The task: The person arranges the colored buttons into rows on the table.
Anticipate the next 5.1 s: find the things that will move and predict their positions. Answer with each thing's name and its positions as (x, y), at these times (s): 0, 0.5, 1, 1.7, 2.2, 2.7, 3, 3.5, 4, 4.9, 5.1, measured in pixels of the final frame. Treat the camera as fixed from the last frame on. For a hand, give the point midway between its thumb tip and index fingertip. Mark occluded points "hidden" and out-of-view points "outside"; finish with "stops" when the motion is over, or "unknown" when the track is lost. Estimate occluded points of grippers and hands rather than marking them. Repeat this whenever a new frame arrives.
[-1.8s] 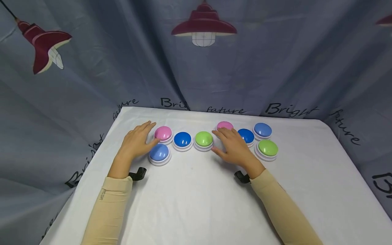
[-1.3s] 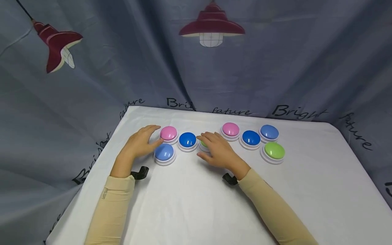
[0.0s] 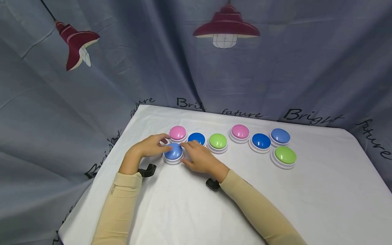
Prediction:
light blue button: (173, 153) (173, 153) (173, 153) (184, 162) (191, 178) (196, 191) (197, 195) stops
left hand: (177, 143) (177, 149) (176, 152) (187, 163) (193, 179) (198, 193) (199, 197) (199, 199) (200, 198) (192, 160) (193, 152)
right hand: (185, 153) (182, 154) (183, 155) (194, 164) (202, 180) (207, 194) (209, 198) (208, 200) (208, 201) (209, 164) (207, 155)

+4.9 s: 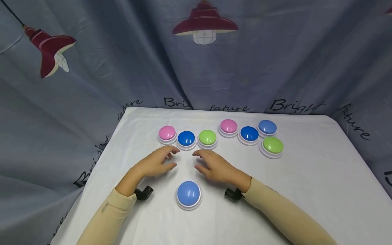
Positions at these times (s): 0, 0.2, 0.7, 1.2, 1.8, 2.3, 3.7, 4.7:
dark blue button: (186, 140) (186, 140) (186, 140) (185, 140) (186, 140) (187, 146) (193, 164) (192, 168)
left hand: (182, 158) (183, 151) (185, 141) (187, 139) (189, 139) (189, 145) (196, 165) (196, 169)
right hand: (199, 161) (197, 153) (195, 142) (193, 140) (193, 140) (193, 146) (199, 166) (198, 170)

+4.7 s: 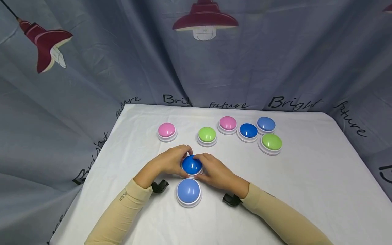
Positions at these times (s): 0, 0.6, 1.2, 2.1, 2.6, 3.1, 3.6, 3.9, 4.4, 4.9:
pink button: (167, 131) (167, 131) (167, 131) (167, 132) (167, 132) (168, 131) (182, 134) (191, 140) (201, 148) (210, 161)
left hand: (196, 167) (193, 165) (181, 143) (168, 132) (169, 132) (171, 132) (185, 136) (194, 141) (203, 149) (213, 162)
right hand: (198, 168) (199, 166) (193, 143) (182, 130) (177, 131) (178, 131) (193, 135) (201, 142) (211, 150) (222, 164)

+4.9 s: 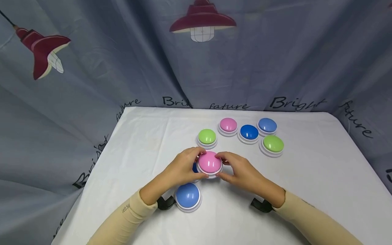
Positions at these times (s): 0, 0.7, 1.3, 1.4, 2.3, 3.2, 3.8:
pink button: (209, 164) (216, 187) (218, 198) (218, 198) (216, 200) stops
left hand: (212, 165) (220, 185) (222, 197) (222, 197) (219, 191) (205, 136) (208, 138)
right hand: (221, 167) (227, 189) (229, 200) (228, 201) (229, 199) (222, 142) (216, 138)

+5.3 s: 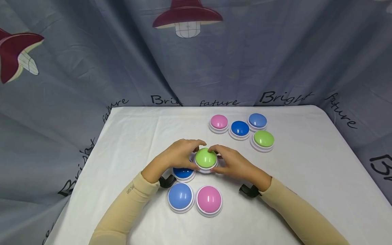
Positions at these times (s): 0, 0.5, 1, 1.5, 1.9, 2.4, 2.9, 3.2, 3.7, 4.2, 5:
green button: (206, 160) (209, 167) (209, 171) stops
pink button: (219, 123) (219, 123) (219, 123) (219, 123) (219, 123) (219, 123) (219, 123) (220, 123) (219, 124) (220, 124) (225, 139)
left hand: (208, 157) (211, 166) (212, 169) (210, 170) (210, 170) (211, 146) (217, 131) (217, 127) (220, 124) (221, 124) (227, 139)
right hand: (215, 161) (218, 169) (218, 173) (217, 172) (217, 172) (224, 151) (231, 131) (230, 127) (228, 126) (226, 126) (233, 142)

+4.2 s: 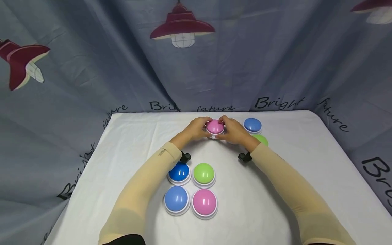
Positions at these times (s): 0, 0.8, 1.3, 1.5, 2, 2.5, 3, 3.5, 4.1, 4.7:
pink button: (215, 128) (219, 142) (228, 163) (230, 169) (232, 184) (233, 195) (233, 202) (233, 204) stops
left hand: (217, 128) (222, 143) (230, 163) (231, 171) (234, 186) (235, 196) (235, 203) (235, 205) (233, 205) (237, 201)
right hand: (222, 130) (228, 145) (237, 167) (239, 175) (242, 189) (243, 199) (242, 205) (242, 207) (240, 208) (243, 206)

